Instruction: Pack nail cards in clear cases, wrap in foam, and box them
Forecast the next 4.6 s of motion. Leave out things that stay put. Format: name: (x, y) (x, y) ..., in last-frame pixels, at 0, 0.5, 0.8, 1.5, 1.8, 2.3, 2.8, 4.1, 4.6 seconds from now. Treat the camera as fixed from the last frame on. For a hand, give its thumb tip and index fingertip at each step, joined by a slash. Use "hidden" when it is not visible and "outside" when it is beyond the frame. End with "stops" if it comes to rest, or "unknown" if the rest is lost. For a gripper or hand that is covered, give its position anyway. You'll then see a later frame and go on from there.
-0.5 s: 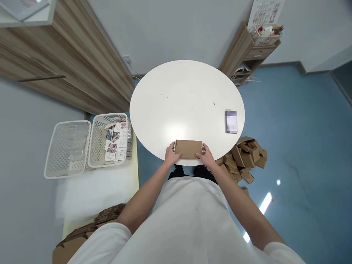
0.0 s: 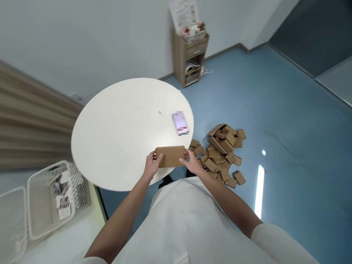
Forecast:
brown cardboard box: (170, 156) (233, 156) (240, 160) hidden hidden hidden hidden hidden hidden
card of dark blue press-on nails: (57, 187) (57, 187) (57, 187) (57, 187) (57, 187) (57, 187) (57, 187) (55, 194) (39, 221)
right hand: (181, 160)/(184, 150) (240, 164)/(245, 161) (241, 168)/(247, 166) (205, 147)/(204, 142) (180, 153)/(179, 149) (122, 185)/(123, 178) (68, 214)/(71, 207) (50, 198)/(58, 188) (35, 223)/(46, 212)

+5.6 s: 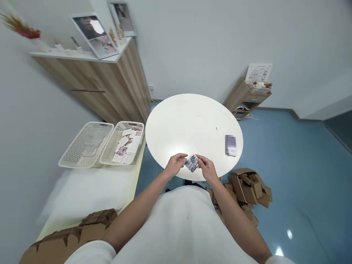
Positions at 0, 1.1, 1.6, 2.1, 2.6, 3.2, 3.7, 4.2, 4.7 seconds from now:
card of dark blue press-on nails: (192, 164) (205, 148) (183, 149) (162, 147) (159, 150) (156, 141) stops
left hand: (188, 160)/(189, 158) (201, 151)/(198, 151) (182, 147)/(182, 144) (160, 152)/(159, 146) (157, 157)/(156, 149) (154, 152)/(155, 143) (153, 150)/(154, 142) (154, 151)/(153, 142) (158, 164)/(154, 158)
right hand: (198, 159)/(195, 156) (208, 153)/(208, 153) (188, 156)/(183, 143) (163, 154)/(167, 144) (161, 157)/(164, 146) (157, 154)/(159, 145) (156, 152)/(158, 144) (156, 155)/(159, 145) (165, 167)/(163, 158)

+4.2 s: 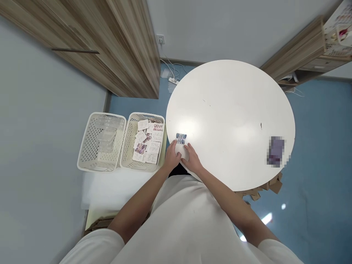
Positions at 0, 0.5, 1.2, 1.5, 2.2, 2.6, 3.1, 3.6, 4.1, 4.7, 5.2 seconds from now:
clear plastic hinged case: hidden hidden hidden hidden hidden (107, 142) (100, 162) (152, 206) (220, 200) (253, 176) (255, 181)
left hand: (179, 153)/(177, 141) (185, 170)/(179, 161) (155, 211)/(151, 201) (138, 215)/(136, 205) (104, 158)/(103, 152) (105, 147)/(103, 142) (102, 165)/(93, 160) (148, 218)/(152, 209) (211, 200)/(209, 184) (255, 187)/(244, 172) (255, 196)/(251, 170)
right hand: (183, 159)/(185, 146) (194, 177)/(190, 163) (172, 196)/(169, 186) (155, 198)/(152, 186) (105, 147)/(106, 138) (108, 142)/(106, 133) (100, 162)/(98, 154) (162, 196)/(160, 184) (232, 202)/(228, 192) (268, 184)/(261, 172) (268, 178)/(258, 168)

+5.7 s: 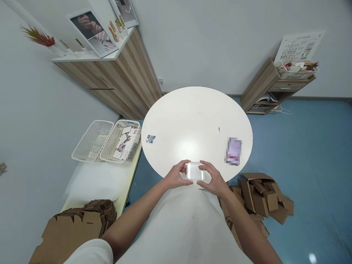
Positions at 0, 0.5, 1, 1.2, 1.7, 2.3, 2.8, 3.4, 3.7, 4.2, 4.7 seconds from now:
clear plastic hinged case: (195, 171) (202, 174) (202, 176) (201, 177) (198, 172) (194, 166) (193, 163) (194, 155) stops
left hand: (192, 183)/(192, 163) (198, 188)/(198, 165) (200, 190)/(200, 166) (200, 192)/(199, 168) (193, 178)/(192, 170) (191, 171)/(188, 166) (189, 172)/(185, 165) (189, 166)/(187, 158) (189, 167)/(187, 158) (173, 164)/(174, 157) (148, 145)/(148, 135)
right hand: (200, 183)/(199, 168) (204, 188)/(205, 173) (204, 188)/(205, 175) (203, 186)/(205, 173) (203, 171)/(202, 167) (200, 171)/(199, 165) (197, 171)/(200, 166) (196, 164)/(198, 158) (195, 165)/(198, 158) (193, 164)/(199, 156) (156, 148)/(158, 140)

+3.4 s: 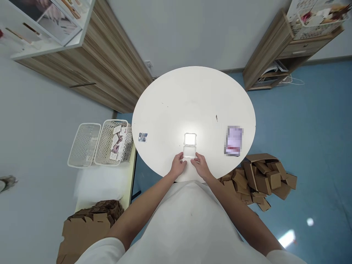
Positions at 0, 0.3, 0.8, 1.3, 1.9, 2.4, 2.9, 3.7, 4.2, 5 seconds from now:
card of dark blue press-on nails: (143, 137) (143, 137) (143, 137) (143, 137) (144, 140) (164, 147) (189, 152) (189, 150) (178, 158) (157, 179)
clear plastic hinged case: (190, 149) (189, 149) (189, 148) (189, 148) (189, 148) (189, 148) (189, 148) (190, 148) (178, 156) (158, 175)
left hand: (186, 162)/(183, 153) (186, 162)/(183, 153) (168, 162)/(169, 154) (141, 144)/(139, 133) (143, 144)/(143, 135) (161, 153)/(163, 141) (184, 159)/(187, 148) (187, 158)/(184, 145) (175, 158)/(173, 155) (150, 175)/(154, 171)
right hand: (192, 160)/(195, 152) (192, 160)/(195, 152) (189, 160)/(195, 150) (149, 146)/(151, 136) (150, 146)/(151, 134) (170, 153)/(171, 141) (194, 159)/(194, 147) (193, 159)/(194, 145) (184, 159)/(185, 151) (167, 168)/(170, 160)

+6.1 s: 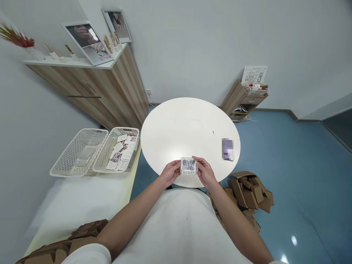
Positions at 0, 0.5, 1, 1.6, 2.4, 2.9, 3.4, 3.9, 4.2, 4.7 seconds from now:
card of dark blue press-on nails: (189, 166) (201, 162) (204, 164) (203, 167) (164, 154) (150, 145) (150, 141) stops
clear plastic hinged case: (189, 166) (201, 162) (205, 164) (203, 167) (164, 154) (150, 145) (149, 141) stops
left hand: (182, 163)/(182, 162) (194, 160)/(193, 159) (203, 168)/(201, 167) (202, 170)/(200, 171) (164, 159)/(159, 154) (149, 149)/(145, 145) (148, 147)/(144, 142) (148, 149)/(142, 144) (150, 156)/(143, 151) (160, 181)/(154, 176)
right hand: (198, 162)/(195, 160) (210, 164)/(205, 159) (212, 166)/(208, 163) (208, 168)/(206, 167) (165, 161)/(170, 153) (151, 151)/(156, 144) (150, 149)/(156, 140) (151, 150)/(159, 142) (157, 156)/(162, 148) (168, 179)/(166, 174)

